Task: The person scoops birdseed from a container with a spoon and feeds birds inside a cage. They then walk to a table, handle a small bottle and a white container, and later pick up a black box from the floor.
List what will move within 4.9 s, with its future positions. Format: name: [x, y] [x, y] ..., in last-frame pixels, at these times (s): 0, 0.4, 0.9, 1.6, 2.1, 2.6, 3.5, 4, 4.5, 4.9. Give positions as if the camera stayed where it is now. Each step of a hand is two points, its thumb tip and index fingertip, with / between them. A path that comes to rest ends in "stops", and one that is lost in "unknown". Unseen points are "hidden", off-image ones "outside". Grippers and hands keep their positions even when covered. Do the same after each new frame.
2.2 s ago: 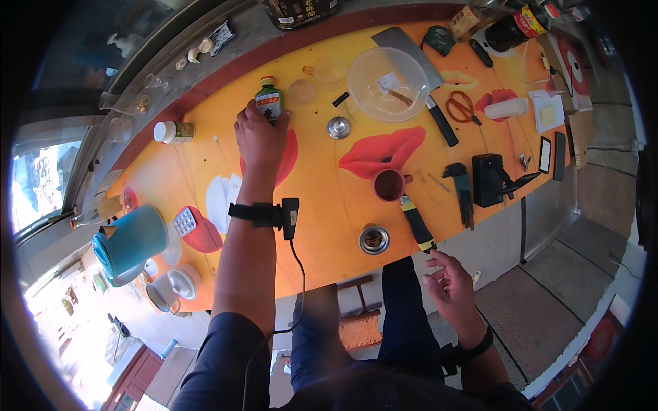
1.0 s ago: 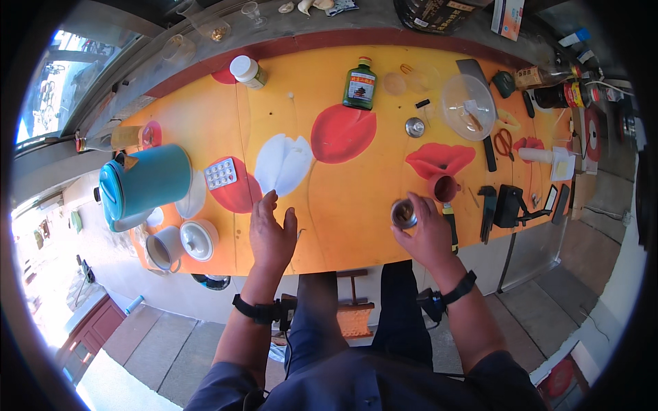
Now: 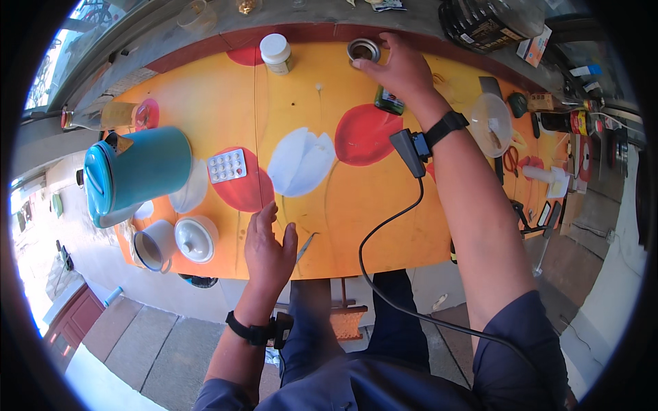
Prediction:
small green glass bottle: [389, 100] [389, 100] [393, 131] [311, 372] [280, 395] [225, 348] [218, 74] [213, 80] stops
pill blister pack: [227, 165] [227, 165] [227, 165] [227, 165] [227, 165] [227, 165] [227, 165] [231, 165] [237, 157] [212, 119]
left hand: [293, 226]/[275, 203] [394, 126]/[370, 102] [395, 153]/[379, 150] [336, 375]/[316, 345] [290, 389]/[286, 374] [225, 370]/[236, 359] [244, 334]/[249, 328] [231, 318]/[235, 313] [223, 319]/[226, 314] [218, 319]/[222, 315]
right hand: [363, 59]/[385, 37] [446, 177]/[457, 154] [439, 256]/[444, 236] [321, 368]/[307, 342] [294, 391]/[285, 372] [243, 337]/[247, 319] [238, 71]/[259, 60] [258, 169]/[256, 146] [257, 165]/[264, 140] [221, 121]/[233, 119]

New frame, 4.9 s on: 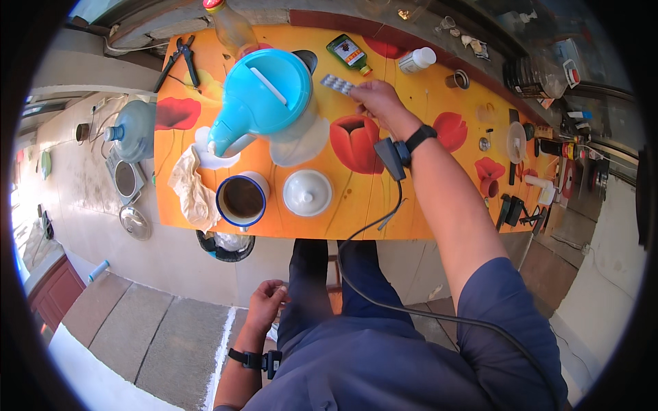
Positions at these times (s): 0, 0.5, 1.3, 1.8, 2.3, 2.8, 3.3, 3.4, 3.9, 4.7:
pill blister pack: [338, 85] [297, 46] stops
turquoise electric kettle: [266, 95] [266, 95] [265, 99] [284, 86] [437, 140] [560, 224] [582, 223] [583, 222] [584, 219] [582, 183]
white lidded ceramic jar: [307, 193] [307, 193] [295, 196] [331, 199] [460, 263] [512, 306] [545, 301] [547, 300] [557, 281] [557, 227]
left hand: [283, 287]/[282, 283] [272, 281]/[270, 277] [226, 147]/[226, 127] [224, 135]/[228, 112] [384, 195]/[393, 157] [566, 249]/[571, 228] [589, 236]/[589, 226] [589, 236]/[589, 226] [588, 234]/[588, 227] [584, 196]/[584, 189]
right hand: [347, 90]/[352, 92] [348, 139]/[360, 111] [306, 218]/[289, 179] [335, 225]/[334, 178] [440, 280]/[470, 248] [497, 312]/[518, 301] [535, 303]/[547, 300] [537, 301]/[549, 298] [549, 284]/[559, 278] [551, 232]/[559, 223]

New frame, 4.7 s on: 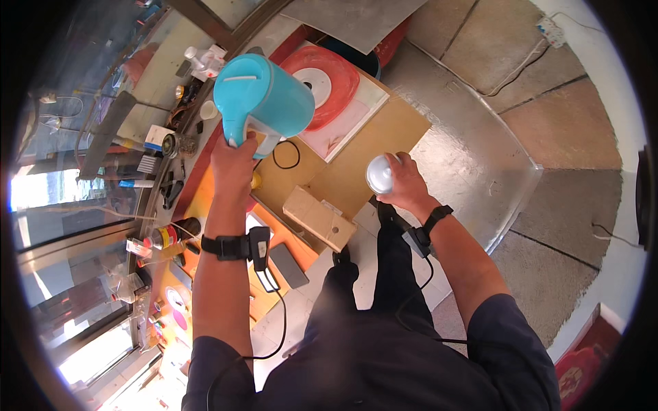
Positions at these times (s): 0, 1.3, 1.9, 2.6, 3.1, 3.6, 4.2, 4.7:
turquoise electric kettle: [263, 100] [291, 78] [292, 77] [294, 71] [294, 81] stops
white lidded ceramic jar: [381, 175] [371, 154] [375, 148] [370, 153] [370, 153] [370, 153] hidden hidden
left hand: [254, 138]/[247, 128] [300, 92]/[291, 97] [307, 186]/[290, 184] [356, 306]/[344, 303] [337, 349]/[333, 345] [314, 388]/[317, 386] [274, 393]/[277, 391] [247, 392]/[250, 390]
right hand: [383, 195]/[388, 153] [378, 178]/[368, 139] [381, 167]/[374, 124] [302, 90]/[303, 84] [326, 121]/[333, 111] [270, 342]/[268, 332] [225, 358]/[226, 350] [210, 347]/[208, 344]

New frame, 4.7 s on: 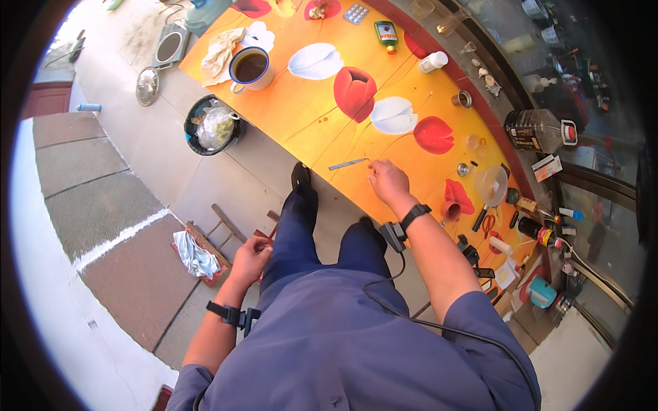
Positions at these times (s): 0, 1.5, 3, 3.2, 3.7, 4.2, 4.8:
metal tweezers: [347, 163] [440, 146] [458, 143] stops
left hand: [270, 250]/[266, 244] [268, 246]/[263, 238] [311, 152]/[327, 130] [310, 149]/[327, 128] [310, 149]/[327, 127] [318, 152]/[329, 130] [287, 182]/[295, 160]
right hand: [371, 178]/[373, 170] [430, 167]/[436, 166] [397, 253]/[396, 231] [409, 241]/[410, 223] [412, 237]/[412, 221] [396, 256]/[385, 242] [377, 246]/[365, 245]

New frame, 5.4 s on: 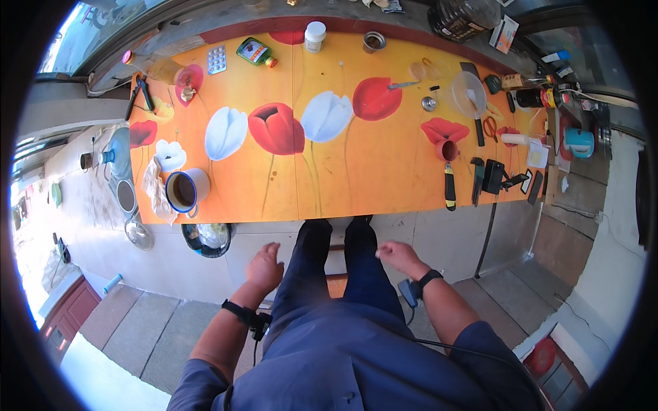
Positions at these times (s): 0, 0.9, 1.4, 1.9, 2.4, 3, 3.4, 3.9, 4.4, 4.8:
white plastic jug with yellow cap: hidden hidden hidden hidden [377, 176] [377, 176] [355, 161] [413, 195] [437, 195] [450, 195]
left hand: [283, 267]/[279, 248] [317, 322]/[315, 320] [322, 305]/[319, 304] [343, 231]/[339, 227] [362, 170]/[355, 163] [344, 160]/[334, 155] [321, 145]/[310, 144] [385, 185]/[381, 184] [403, 193]/[399, 186] [368, 173]/[370, 159]
right hand: [379, 253]/[378, 250] [401, 316]/[398, 313] [380, 315]/[377, 313] [394, 233]/[393, 232] [403, 190]/[402, 189] [428, 198]/[427, 196] [422, 206]/[421, 206] [395, 205]/[396, 196] [430, 200]/[430, 198] [449, 197]/[450, 196]

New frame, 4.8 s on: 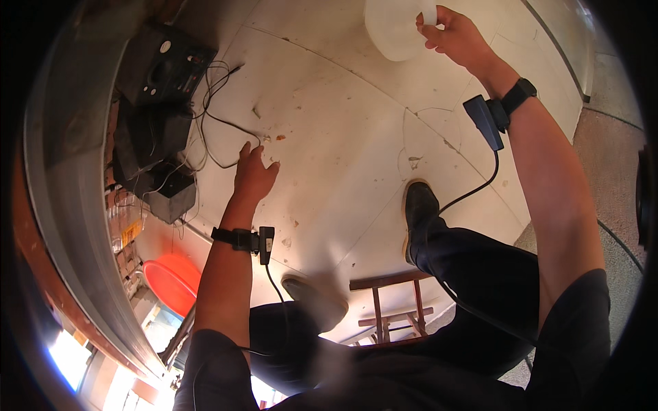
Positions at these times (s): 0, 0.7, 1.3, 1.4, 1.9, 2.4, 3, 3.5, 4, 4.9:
white plastic jug with yellow cap: [399, 23] [410, 32] stops
black audio cable: [245, 137] [255, 151] [274, 211] [284, 230] [285, 269] [253, 181] [244, 176] [244, 176] [244, 176] [237, 164]
left hand: [275, 165]/[259, 147] [279, 172]/[269, 157] [308, 226]/[306, 212] [316, 245]/[314, 230] [305, 269]/[300, 252] [257, 179]/[250, 170] [189, 128]/[190, 125] [177, 119]/[184, 115] [188, 100]/[196, 97] [201, 101]/[208, 97]
right hand: [419, 30]/[418, 26] [439, 49]/[441, 41] [437, 124]/[434, 114] [430, 135]/[428, 123] [404, 246]/[399, 196] [454, 166]/[442, 145] [458, 150]/[447, 142] [475, 136]/[458, 130] [464, 129]/[447, 124] [458, 137]/[439, 130]

